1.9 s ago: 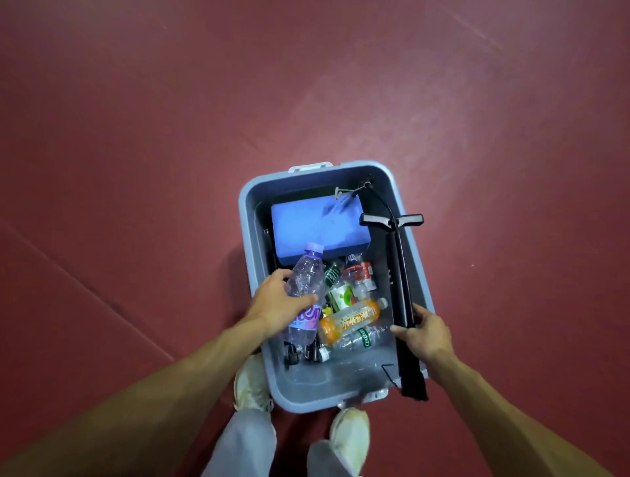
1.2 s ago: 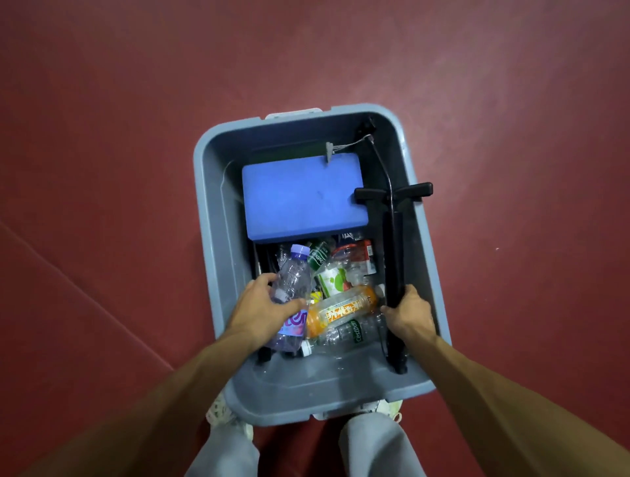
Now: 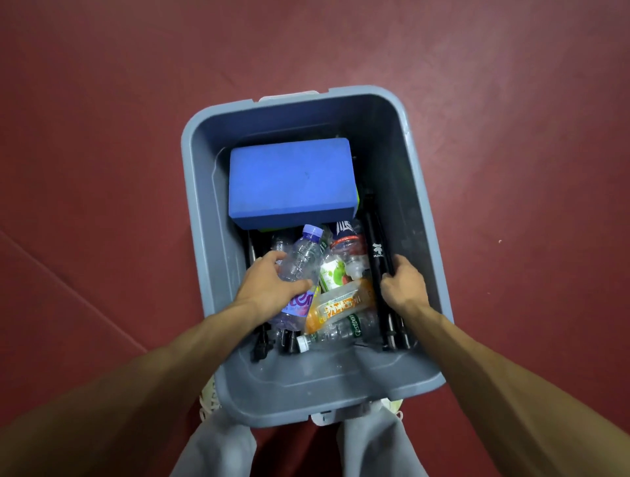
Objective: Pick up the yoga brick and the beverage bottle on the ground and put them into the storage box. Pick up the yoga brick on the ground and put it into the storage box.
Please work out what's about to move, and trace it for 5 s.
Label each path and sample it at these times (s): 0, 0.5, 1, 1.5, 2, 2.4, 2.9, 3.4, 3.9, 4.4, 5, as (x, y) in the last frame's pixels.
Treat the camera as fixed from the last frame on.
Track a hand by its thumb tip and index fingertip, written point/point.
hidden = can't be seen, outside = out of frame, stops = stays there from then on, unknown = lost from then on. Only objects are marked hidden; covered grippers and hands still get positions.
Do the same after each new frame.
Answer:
clear bottle with purple label: (300, 278) (328, 286) (320, 250) stops
black hand air pump: (381, 268) (369, 252) stops
left hand: (312, 282)/(289, 256) (295, 289)/(293, 254) outside unknown
right hand: (390, 277)/(392, 260) (382, 277)/(384, 261) (141, 249)/(205, 195) unknown

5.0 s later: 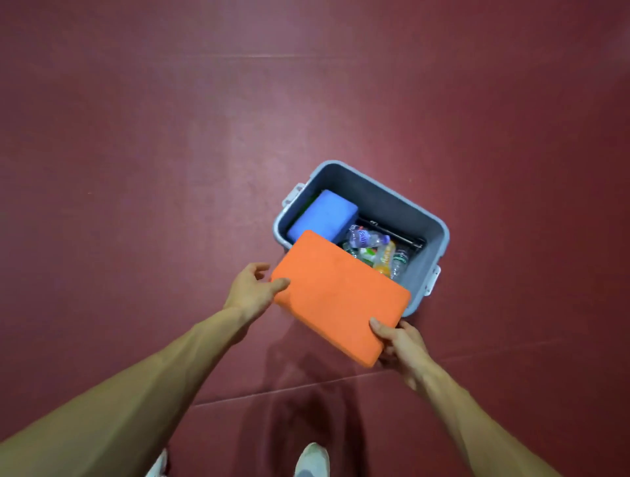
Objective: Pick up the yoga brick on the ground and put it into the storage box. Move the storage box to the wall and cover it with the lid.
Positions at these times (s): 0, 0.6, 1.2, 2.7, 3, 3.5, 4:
orange yoga brick: (341, 297) (398, 258) (549, 188) stops
gray plastic storage box: (361, 239) (361, 239) (361, 239) (392, 148) (447, 79) (600, 9) outside
left hand: (288, 278)/(271, 264) (352, 212)/(347, 209) (328, 219)/(324, 215) (295, 32)/(274, 62) outside outside outside
right hand: (367, 322)/(372, 324) (398, 252)/(397, 264) (406, 281)/(424, 294) (539, 143)/(538, 169) outside outside outside

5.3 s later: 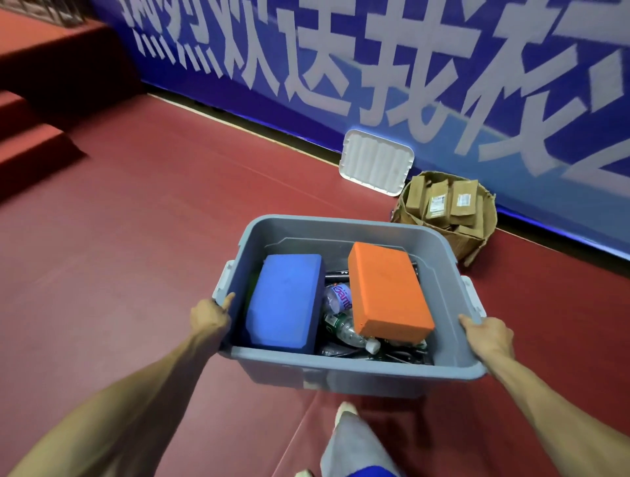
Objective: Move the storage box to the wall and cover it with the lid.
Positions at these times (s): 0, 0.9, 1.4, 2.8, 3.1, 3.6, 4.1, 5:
gray plastic storage box: (348, 301) (341, 143) (352, 135) (351, 170) stops
white plastic box lid: (376, 162) (376, 162) (376, 162) (376, 162) (376, 162) (376, 160) (370, 158) (353, 173)
left hand: (231, 295)/(223, 319) (282, 121)/(274, 134) (309, 110)/(300, 119) (330, 147)/(328, 149) (354, 125)/(354, 127) (366, 135)/(364, 137) (358, 137)/(357, 138) (324, 174)/(325, 174)
right hand: (460, 316)/(472, 330) (396, 143)/(400, 154) (395, 139)/(397, 149) (377, 165)/(382, 172) (383, 137)/(389, 140) (382, 141)/(386, 144) (376, 145)/(377, 145) (347, 184)/(347, 183)

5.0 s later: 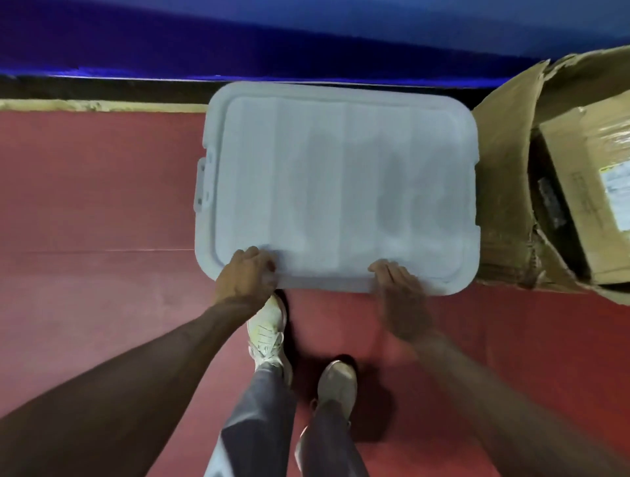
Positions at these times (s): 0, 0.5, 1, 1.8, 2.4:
left hand: (277, 279)/(275, 269) (221, 202)/(203, 197) (222, 199)/(187, 187) (277, 182)/(259, 137) (390, 238)/(398, 178)
right hand: (379, 293)/(373, 281) (296, 205)/(295, 173) (260, 207)/(259, 163) (325, 180)/(326, 156) (453, 202)/(464, 198)

